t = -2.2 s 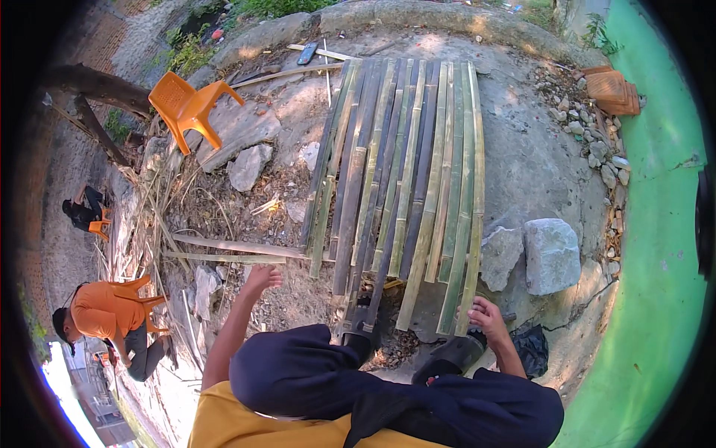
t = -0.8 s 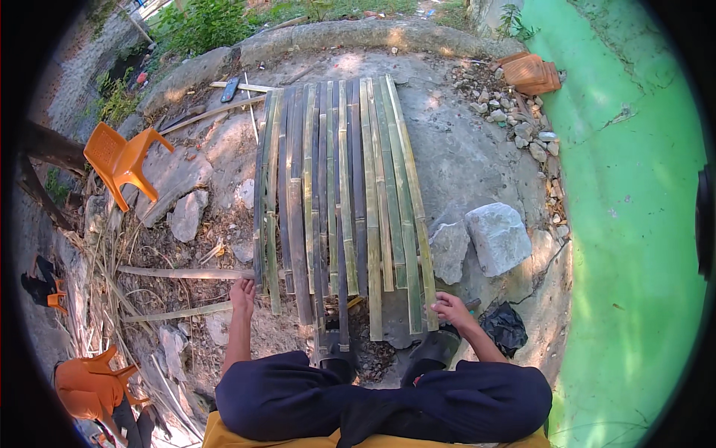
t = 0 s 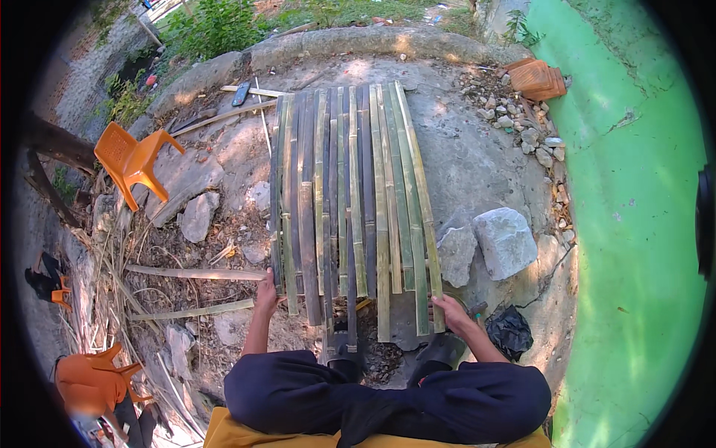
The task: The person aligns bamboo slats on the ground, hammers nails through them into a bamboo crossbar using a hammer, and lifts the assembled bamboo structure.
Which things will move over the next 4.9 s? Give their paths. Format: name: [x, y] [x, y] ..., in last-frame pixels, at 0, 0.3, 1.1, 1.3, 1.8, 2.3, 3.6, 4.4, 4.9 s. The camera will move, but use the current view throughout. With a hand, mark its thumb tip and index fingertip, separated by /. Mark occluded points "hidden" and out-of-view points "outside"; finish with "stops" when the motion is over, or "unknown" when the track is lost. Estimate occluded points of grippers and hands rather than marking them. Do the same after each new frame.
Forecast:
left hand: [269, 265]/[282, 273] [281, 269]/[269, 280] [279, 276]/[264, 278] [284, 276]/[272, 279] [278, 273]/[265, 275] [334, 263]/[325, 257] [348, 306]/[339, 293] [360, 292]/[353, 276] [369, 280]/[350, 265]
right hand: [433, 296]/[426, 294] [438, 296]/[431, 294] [437, 296]/[430, 291] [438, 296]/[431, 292] [458, 299]/[459, 281] [358, 287]/[354, 260] [357, 320]/[366, 319] [366, 321]/[382, 304] [360, 323]/[378, 306]

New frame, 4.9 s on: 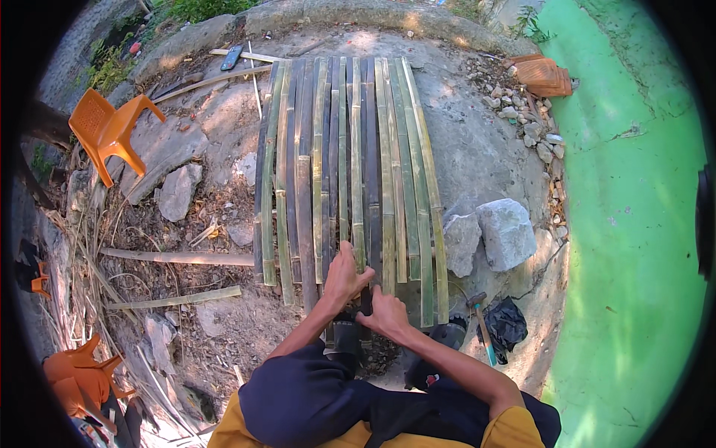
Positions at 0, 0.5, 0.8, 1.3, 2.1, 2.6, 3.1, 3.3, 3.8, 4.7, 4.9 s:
left hand: [369, 267]/[350, 250] [356, 265]/[336, 253] [361, 261]/[340, 250] [353, 268]/[338, 254] [396, 266]/[388, 254] [419, 266]/[417, 248] [414, 268]/[413, 248] [411, 266]/[411, 247] stops
right hand: [359, 313]/[377, 294] [352, 312]/[368, 293] [349, 311]/[365, 294] [360, 301]/[360, 291] [423, 284]/[445, 257] [420, 290]/[449, 261] [416, 288]/[445, 262] [415, 288]/[445, 261] [420, 275]/[440, 258] [429, 268]/[429, 264] [443, 268]/[442, 265]

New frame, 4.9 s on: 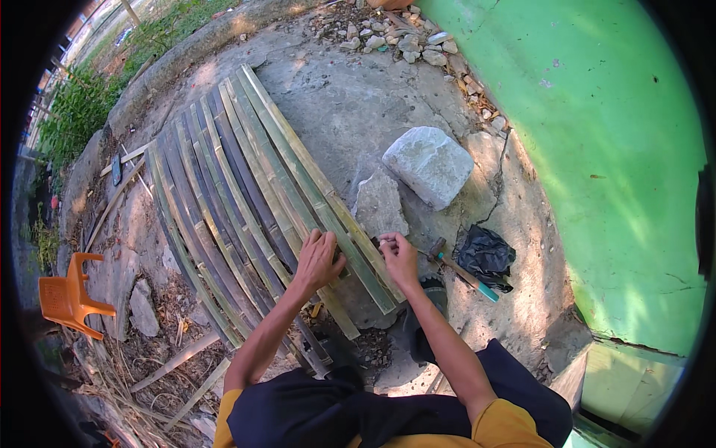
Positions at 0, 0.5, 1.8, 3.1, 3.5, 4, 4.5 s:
left hand: [342, 254]/[332, 243] [340, 254]/[331, 243] [340, 251]/[330, 246] [352, 290]/[350, 277] [359, 294]/[354, 274] [406, 307]/[406, 287] [391, 297]/[388, 299]
right hand: [383, 240]/[382, 236] [374, 246]/[374, 238] [366, 249]/[360, 251] [476, 245]/[481, 241] [476, 223]/[479, 221] [440, 165]/[442, 162] [446, 238]/[449, 225]

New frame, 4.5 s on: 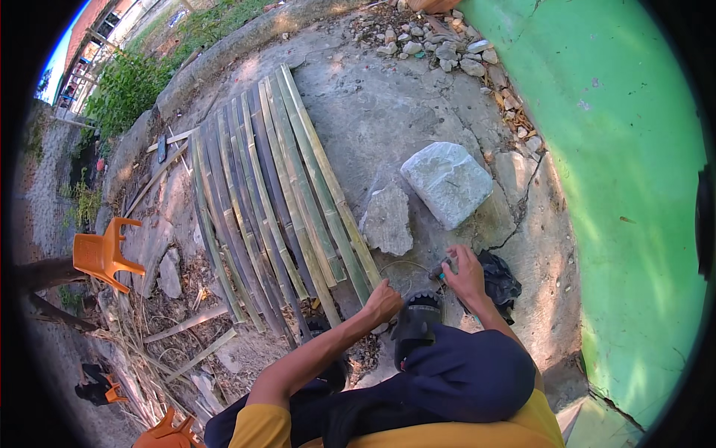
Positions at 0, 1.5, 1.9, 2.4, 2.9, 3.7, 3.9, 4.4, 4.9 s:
bamboo slat panel: [271, 196] [220, 188] [187, 163] [189, 158] [195, 164] [167, 176] [161, 184] [142, 188] [143, 189]
hammer with teal grip: [456, 287] [387, 256] [323, 185] [271, 186] [253, 166] [230, 151] [238, 169] [237, 194] [233, 168]
left hand: [389, 305]/[387, 306] [274, 313]/[261, 311] [151, 235]/[118, 242] [159, 248]/[122, 250] [140, 283]/[134, 272] [179, 153]/[163, 148] [174, 147]/[164, 137] [150, 142]/[151, 121] [152, 144]/[155, 119]
right hand: [449, 259]/[454, 247] [356, 234]/[363, 221] [275, 141]/[297, 115] [241, 139]/[267, 121] [216, 152]/[246, 140] [198, 137]/[224, 121] [222, 138]/[238, 130] [238, 140]/[205, 141] [245, 118]/[215, 127]

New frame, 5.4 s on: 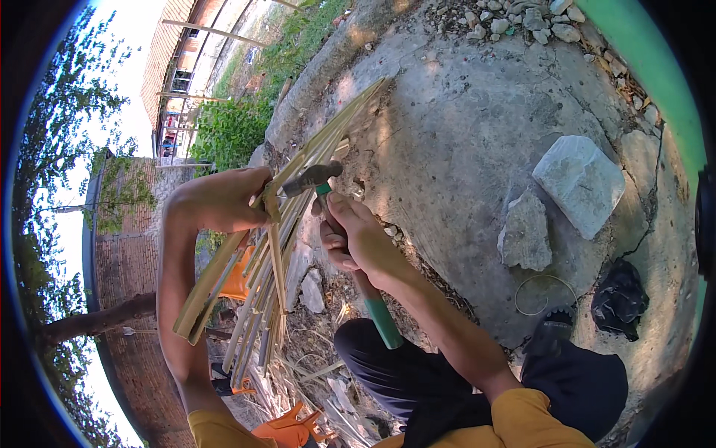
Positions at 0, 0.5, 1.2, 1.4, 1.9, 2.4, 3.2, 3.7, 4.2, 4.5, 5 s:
bamboo slat panel: [275, 224] [273, 224] [277, 225] [269, 227] [285, 224] [280, 224] [288, 227] [306, 221] [322, 225] [330, 230] [316, 239]
hammer with teal grip: [350, 249] [359, 240] [362, 244] [343, 260] [384, 231] [362, 259] [371, 238] [385, 231] [407, 238] [417, 240] [407, 227]
left hand: [268, 219]/[263, 194] [277, 214]/[269, 197] [273, 216]/[265, 198] [268, 217]/[262, 197] [284, 215]/[275, 198] [279, 222]/[269, 206] [303, 224]/[290, 211] [323, 223]/[319, 221] [286, 389]/[291, 380] [411, 399]/[412, 387] [377, 279]/[364, 267]
right hand: [344, 184]/[325, 203] [371, 172]/[349, 186] [369, 181]/[348, 194] [342, 191]/[326, 211] [398, 167]/[375, 180] [356, 185]/[341, 205] [338, 193]/[364, 190] [344, 210]/[367, 187] [365, 217]/[390, 196] [379, 218]/[399, 197] [361, 202]/[384, 182]

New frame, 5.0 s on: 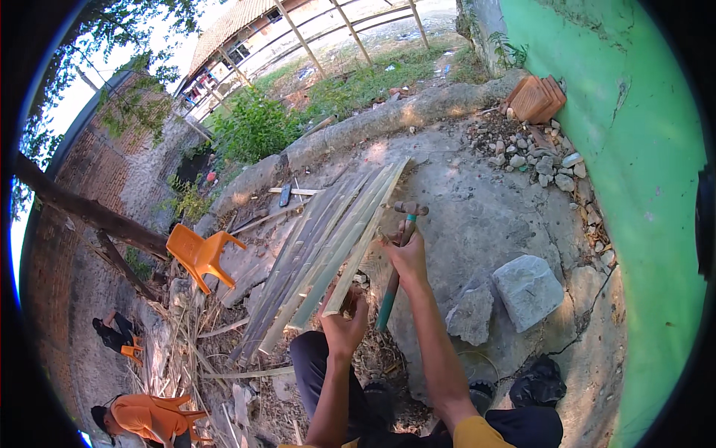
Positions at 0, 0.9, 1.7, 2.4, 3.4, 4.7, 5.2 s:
bamboo slat panel: [327, 244] [269, 222] [280, 216] [211, 257] [194, 278] [191, 256] [195, 241]
hammer with teal grip: [397, 267] [381, 233] [393, 247] [404, 255] [347, 191] [319, 235] [282, 235]
left hand: [357, 296]/[352, 283] [324, 179]/[308, 168] [332, 180]/[328, 167] [197, 142]/[206, 138] [203, 179]/[202, 155] [205, 159]/[208, 137] [213, 166]/[225, 170]
right hand: [374, 234]/[396, 229] [382, 184]/[377, 185] [404, 202]/[393, 199] [420, 203]/[407, 195] [336, 207]/[345, 190] [325, 188]/[314, 185] [295, 195]/[281, 197]

